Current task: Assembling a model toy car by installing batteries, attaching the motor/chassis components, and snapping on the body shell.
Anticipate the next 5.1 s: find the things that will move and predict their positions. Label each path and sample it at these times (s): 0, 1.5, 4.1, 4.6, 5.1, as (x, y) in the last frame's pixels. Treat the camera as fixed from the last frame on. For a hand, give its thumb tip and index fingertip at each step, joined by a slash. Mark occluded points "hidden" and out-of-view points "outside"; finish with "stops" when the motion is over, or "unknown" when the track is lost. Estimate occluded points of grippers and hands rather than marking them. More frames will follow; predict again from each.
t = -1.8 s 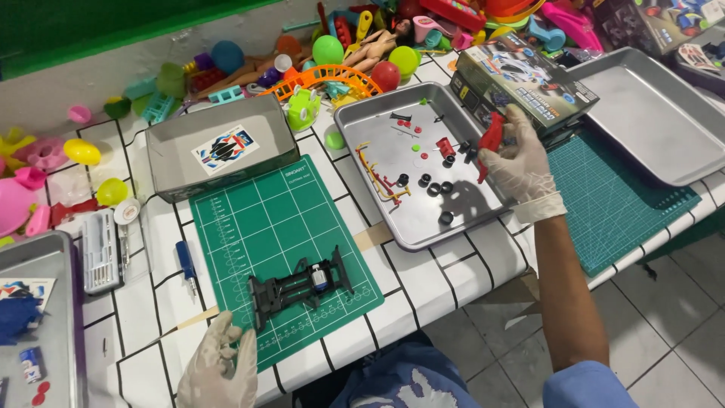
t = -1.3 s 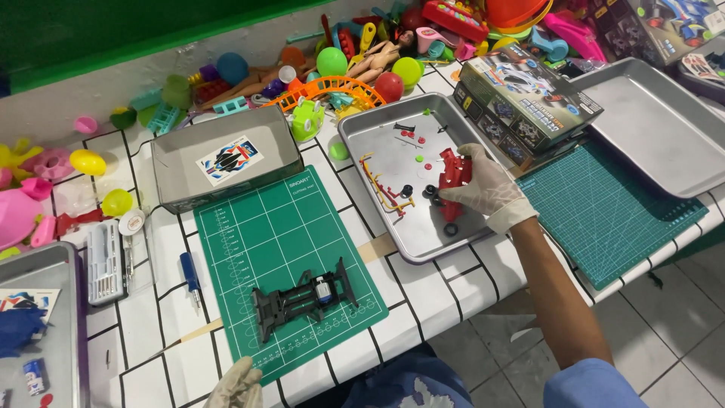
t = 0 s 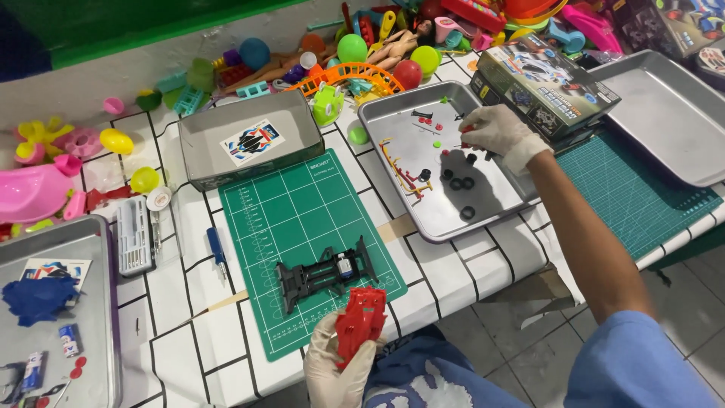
red car body shell: (360, 324) (370, 348) (346, 365) (490, 170) (484, 187)
small red rear spoiler: (468, 128) (391, 363) (354, 372) (515, 157) (507, 173)
left hand: (375, 344)/(346, 311) (367, 350)/(360, 325) (368, 366)/(343, 348) (319, 353)/(255, 313) (322, 330)/(278, 297)
right hand: (462, 140)/(459, 134) (401, 351)/(400, 335) (363, 361)/(349, 316) (519, 166)/(519, 158) (510, 177)/(515, 178)

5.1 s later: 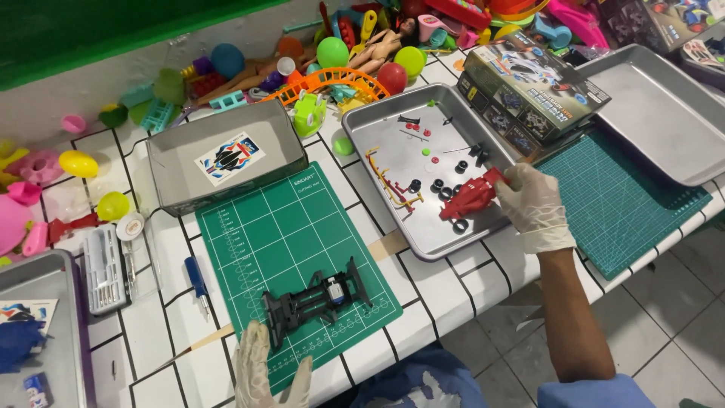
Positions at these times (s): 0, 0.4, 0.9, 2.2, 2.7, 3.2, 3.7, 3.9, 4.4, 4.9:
red car body shell: (471, 196) (448, 210) stops
small red rear spoiler: (495, 179) (478, 193) stops
black wheel hub: (461, 167) (461, 167) (459, 163) (435, 189) (435, 191) (433, 192) hidden hidden hidden hidden
left hand: (309, 358)/(259, 328) (303, 353)/(259, 327) (264, 361)/(262, 347) (259, 369)/(247, 357) (267, 374)/(250, 356) (265, 368)/(251, 356) (264, 368)/(251, 357) (264, 368)/(246, 352) (262, 376)/(252, 355) (262, 368)/(239, 351)
right hand: (498, 183)/(502, 184) (487, 170)/(483, 161) (464, 169)/(455, 161) (440, 192)/(436, 189) (436, 191)/(436, 196) (435, 194)/(430, 189) stops

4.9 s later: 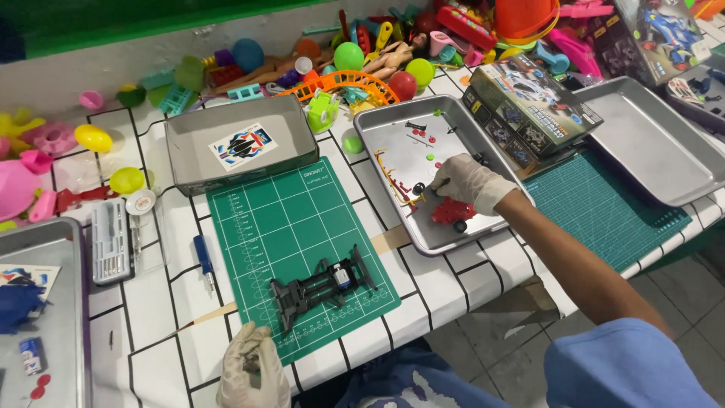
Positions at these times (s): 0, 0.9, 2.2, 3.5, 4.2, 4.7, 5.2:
black wheel hub: (432, 187) (426, 178) (417, 175) stops
black wheel hub: hidden hidden (476, 159) (420, 144) (417, 154) stops
right hand: (442, 191)/(434, 187) (435, 182)/(421, 173) (481, 165)/(476, 158) (426, 147)/(419, 142) (420, 158)/(417, 151) stops

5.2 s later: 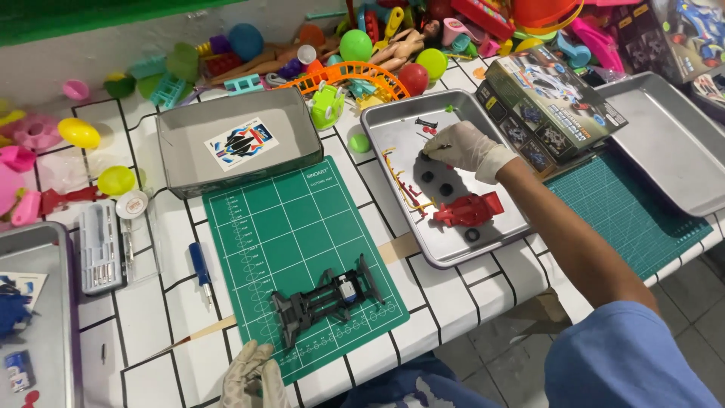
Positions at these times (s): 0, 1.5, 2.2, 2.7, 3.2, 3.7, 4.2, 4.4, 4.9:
red car body shell: (468, 211) (468, 211) (468, 211) (465, 211) (462, 195) stops
small red rear spoiler: (493, 204) (493, 204) (493, 204) (492, 200) (486, 185) stops
black wheel hub: hidden (493, 164) (488, 164) (480, 233) (474, 219) (474, 230) (471, 232) stops
right hand: (431, 156)/(424, 152) (475, 137)/(470, 138) (492, 172)/(484, 163) (483, 241)/(468, 235) (478, 222)/(467, 212) (478, 236)/(467, 227) (477, 237)/(468, 231) (474, 238)/(467, 232) (469, 238)/(464, 232)

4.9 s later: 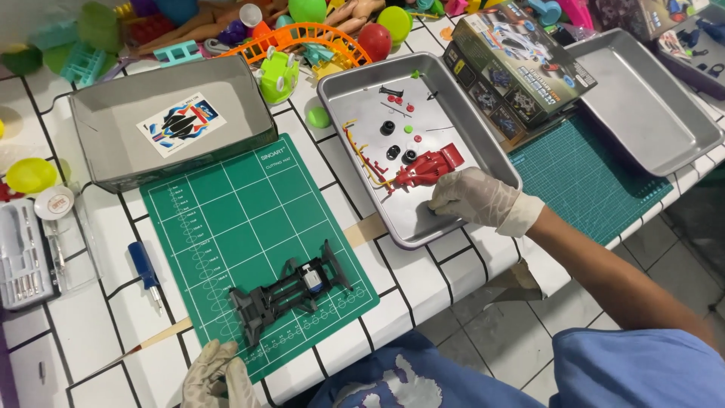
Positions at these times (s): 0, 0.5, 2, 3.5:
black wheel hub: (434, 206) (434, 210) (453, 197) (453, 197)
left hand: (236, 358)/(212, 342) (230, 361)/(209, 340) (221, 367)/(217, 337) (232, 364)/(206, 343)
right hand: (437, 214)/(430, 208) (440, 213)/(432, 208) (463, 161)/(439, 140) (400, 157)/(389, 148)

